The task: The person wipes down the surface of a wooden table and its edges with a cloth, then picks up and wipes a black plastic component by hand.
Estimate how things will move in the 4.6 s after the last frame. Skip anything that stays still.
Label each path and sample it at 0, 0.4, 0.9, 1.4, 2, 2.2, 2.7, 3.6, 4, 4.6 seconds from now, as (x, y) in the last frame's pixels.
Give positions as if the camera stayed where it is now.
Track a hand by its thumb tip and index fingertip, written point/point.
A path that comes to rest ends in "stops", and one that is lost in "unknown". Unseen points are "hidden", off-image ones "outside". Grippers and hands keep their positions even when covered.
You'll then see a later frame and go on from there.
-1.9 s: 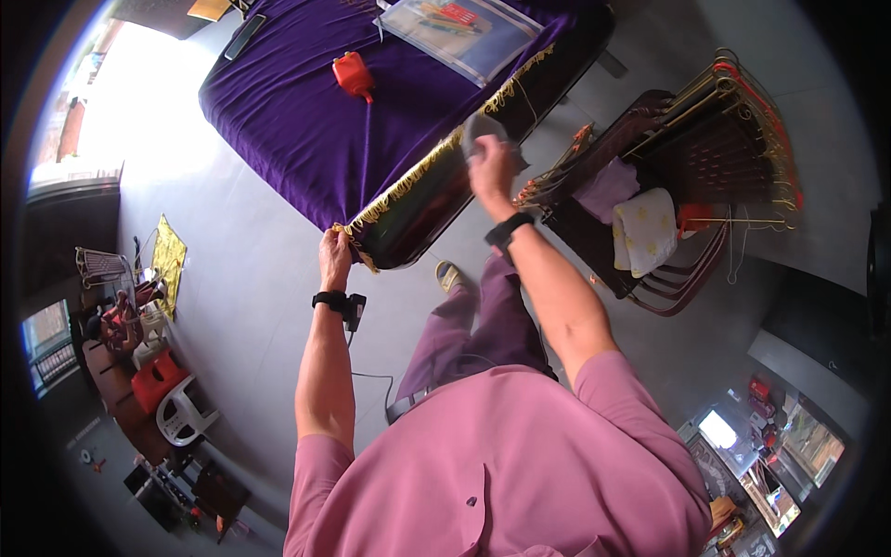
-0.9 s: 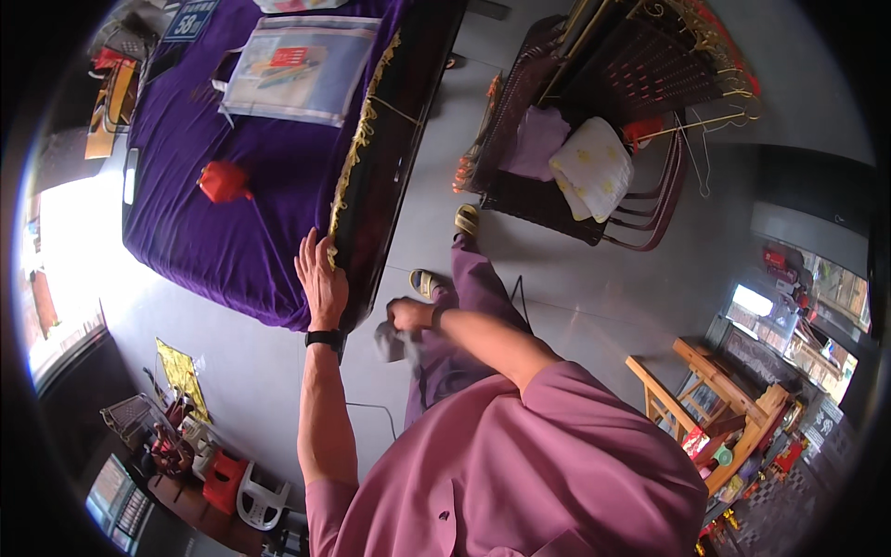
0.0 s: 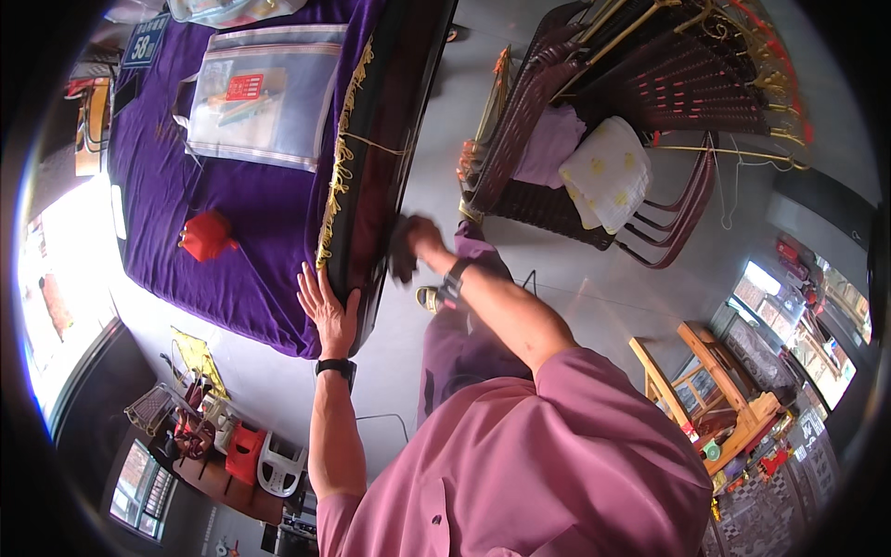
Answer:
grey wiping cloth: (402, 251) (414, 178) (385, 316) (362, 354) (367, 241) (352, 322) (402, 287) (366, 373) (376, 368) (361, 362)
purple tablecloth with gold fringe: (230, 174) (230, 174) (223, 183) (220, 197) (224, 200) (219, 211) (232, 242) (221, 255) (223, 209) (200, 245)
left hand: (356, 291)/(319, 264) (346, 304)/(318, 275) (308, 342)/(301, 335) (323, 340)/(321, 326) (291, 347)/(290, 339) (283, 351)/(277, 338) (304, 361)/(298, 344) (360, 377)/(362, 369) (366, 374)/(354, 358) (354, 366)/(356, 357)
right hand: (406, 231)/(403, 228) (412, 176)/(405, 178) (386, 301)/(388, 287) (377, 352)/(374, 346) (371, 252)/(363, 244) (351, 338)/(344, 337) (410, 282)/(406, 277) (346, 367)/(337, 366) (354, 288)/(330, 287) (335, 343)/(332, 344)

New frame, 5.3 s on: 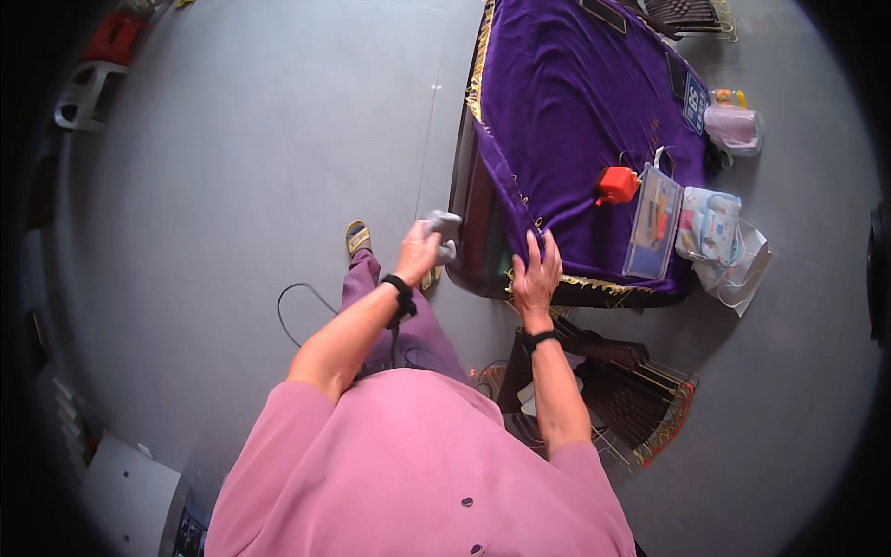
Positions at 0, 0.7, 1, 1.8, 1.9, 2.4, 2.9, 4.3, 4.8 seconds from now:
grey wiping cloth: (443, 233) (473, 233) (460, 181) (463, 172) (456, 217) (442, 264) (487, 282) (482, 341) (504, 330)
purple tablecloth with gold fringe: (592, 142) (592, 143) (590, 144) (588, 141) (588, 147) (587, 166) (619, 213) (624, 177) (624, 173)
left hand: (436, 234)/(433, 226) (489, 272)/(491, 242) (475, 205)/(467, 183) (485, 197)/(470, 174) (477, 246)/(464, 222) (446, 263)/(453, 267) (485, 281)/(486, 277) (480, 341)/(477, 334) (504, 327)/(501, 319)
right hand: (517, 258)/(532, 234) (519, 232)/(546, 213) (523, 229)/(547, 211) (523, 229)/(547, 211) (521, 230)/(547, 211) (505, 222)/(539, 208) (519, 324)/(527, 308) (600, 273)/(599, 274) (573, 306)/(574, 297)

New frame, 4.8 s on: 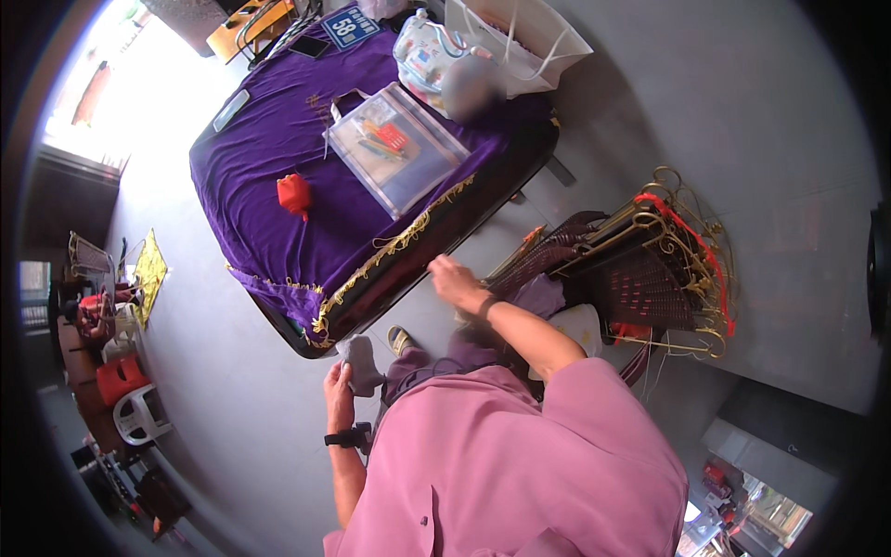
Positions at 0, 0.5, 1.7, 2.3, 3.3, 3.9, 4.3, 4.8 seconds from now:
small stack of playing cards: hidden hidden hidden (461, 248) (358, 228) (347, 222) stops
long black plastic drawer tray: hidden (438, 268) (449, 259) stops
right hand: (437, 276)/(433, 267) (453, 249)/(451, 247) (471, 243)/(469, 231) (469, 257)/(461, 245) (400, 237)/(403, 237) (452, 274)/(448, 259) (445, 271)/(445, 262) (444, 262)/(437, 265)

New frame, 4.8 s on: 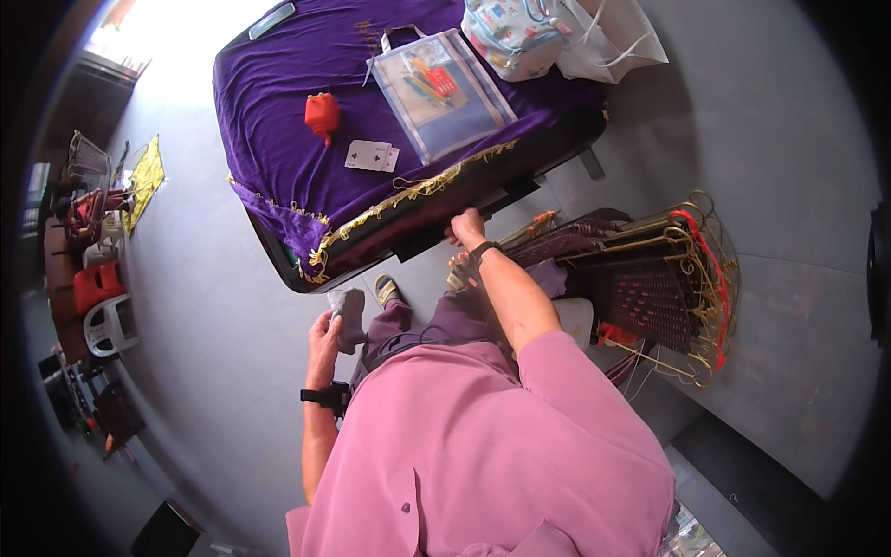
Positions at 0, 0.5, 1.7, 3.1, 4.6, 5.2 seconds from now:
grey wiping cloth: (347, 315) (336, 330) (371, 319) (367, 376) (166, 345) (179, 349)
long black plastic drawer tray: (466, 219) (465, 220) (475, 245) (266, 333) (236, 419) (253, 401)
left hand: (339, 316)/(343, 309) (331, 330)/(335, 326) (359, 299)/(353, 274) (307, 341)/(307, 327) (278, 445)/(247, 423) (273, 413)/(264, 399)
right hand: (458, 221)/(450, 222) (459, 217)/(464, 216) (484, 261)/(486, 264) (385, 349)/(372, 338) (168, 355)/(166, 340) (179, 346)/(175, 338)

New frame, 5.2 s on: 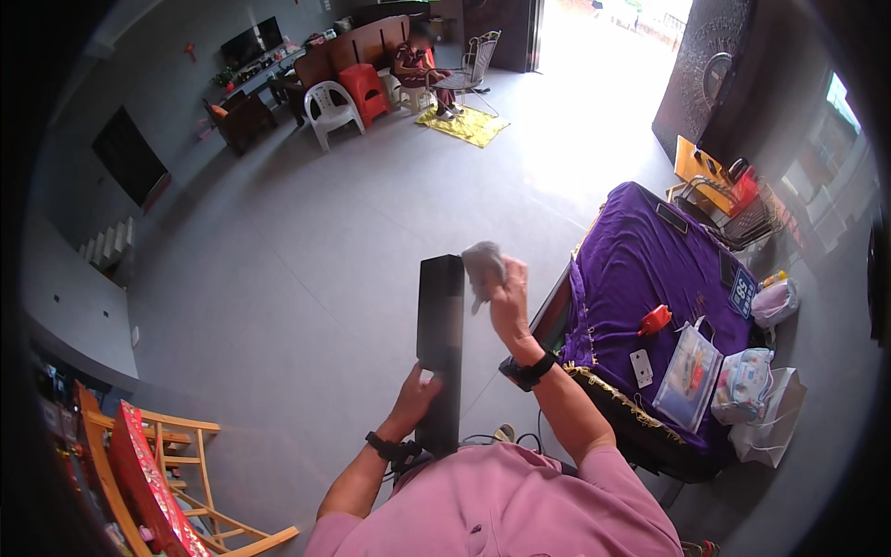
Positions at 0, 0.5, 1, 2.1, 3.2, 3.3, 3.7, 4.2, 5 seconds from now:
grey wiping cloth: (483, 269) (462, 296) (480, 333) (435, 242) (481, 277) (473, 278) (458, 309) (471, 330) (446, 373)
long black plastic drawer tray: (440, 354) (442, 355) (412, 357) (418, 352) (445, 349) (444, 349) (433, 332) (407, 321) (378, 320)
left hand: (440, 378)/(438, 362) (437, 381)/(435, 360) (414, 380)/(410, 362) (408, 381)/(415, 360) (446, 384)/(423, 345) (448, 384)/(425, 344) (437, 364)/(415, 328) (409, 350)/(400, 329) (380, 339)/(374, 321)
right hand: (491, 271)/(491, 263) (456, 347)/(450, 339) (500, 302)/(490, 305) (435, 260)/(438, 240) (501, 253)/(481, 260) (490, 251)/(469, 260) (456, 281)/(432, 292) (495, 310)/(470, 310) (455, 361)/(439, 347)

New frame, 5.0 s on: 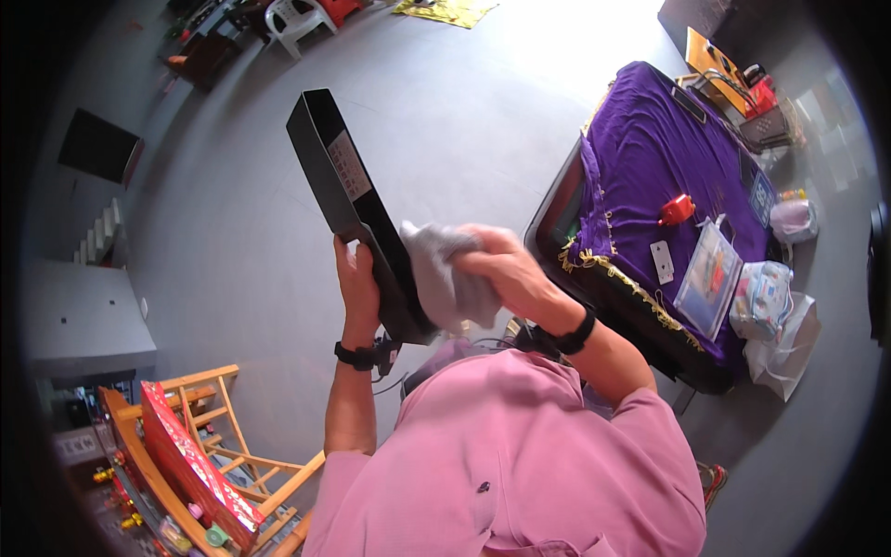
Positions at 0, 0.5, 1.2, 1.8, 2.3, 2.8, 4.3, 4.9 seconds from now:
grey wiping cloth: (448, 276) (417, 253) (412, 260) (402, 281) (424, 289) (465, 289) (454, 237) (385, 223)
long black plastic drawer tray: (362, 220) (386, 232) (359, 217) (377, 230) (385, 230) (344, 227) (364, 239) (378, 244)
left hand: (366, 243)/(358, 222) (381, 248)/(375, 231) (365, 246)/(353, 223) (368, 250)/(371, 234) (383, 250)/(378, 233) (330, 240)/(347, 230) (382, 260)/(394, 241) (331, 268)/(356, 235)
right hand: (457, 260)/(436, 244) (453, 295)/(433, 298) (406, 301)/(399, 271) (431, 320)/(412, 310) (436, 351)/(424, 348) (506, 283)/(493, 259) (436, 242)/(454, 225) (391, 283)/(365, 249)

